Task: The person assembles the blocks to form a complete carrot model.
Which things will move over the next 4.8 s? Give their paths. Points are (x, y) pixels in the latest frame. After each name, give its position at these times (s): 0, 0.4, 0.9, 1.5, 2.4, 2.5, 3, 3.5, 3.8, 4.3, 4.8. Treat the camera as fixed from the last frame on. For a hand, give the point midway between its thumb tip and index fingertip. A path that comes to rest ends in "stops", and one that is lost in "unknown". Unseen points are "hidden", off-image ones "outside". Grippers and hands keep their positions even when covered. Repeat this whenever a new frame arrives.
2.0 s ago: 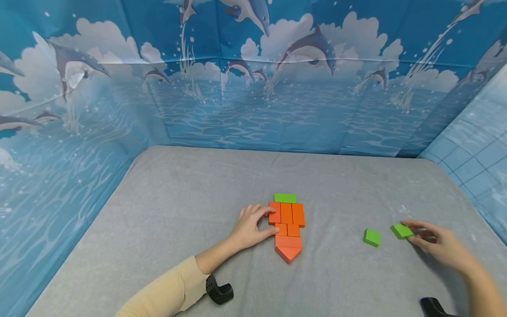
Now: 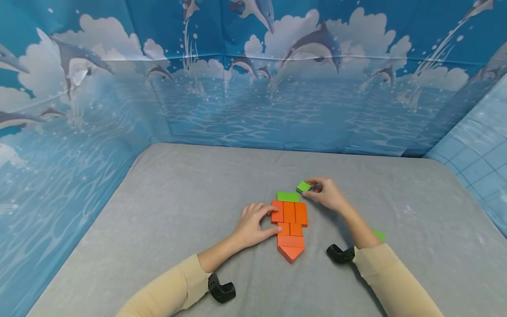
small green cube block: (379, 236) (379, 236) (379, 236) (379, 236) (376, 237) (377, 237) (376, 236) (337, 193) (304, 183) (279, 183) (274, 184)
right hand: (313, 188) (310, 191) (310, 191) (352, 187) (387, 236) (386, 236) (384, 234) (347, 194) (314, 184) (288, 182) (284, 183)

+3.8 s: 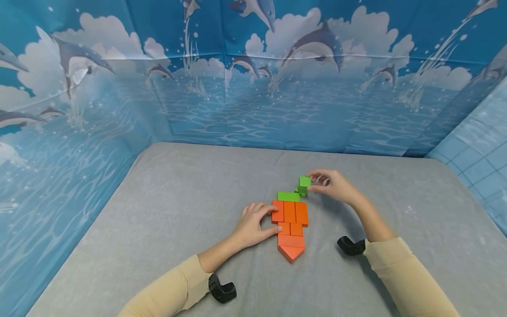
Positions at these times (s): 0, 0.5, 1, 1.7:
small green cube block: (305, 183) (279, 183) (275, 184) hidden
right hand: (315, 184) (289, 182) (284, 183) unknown

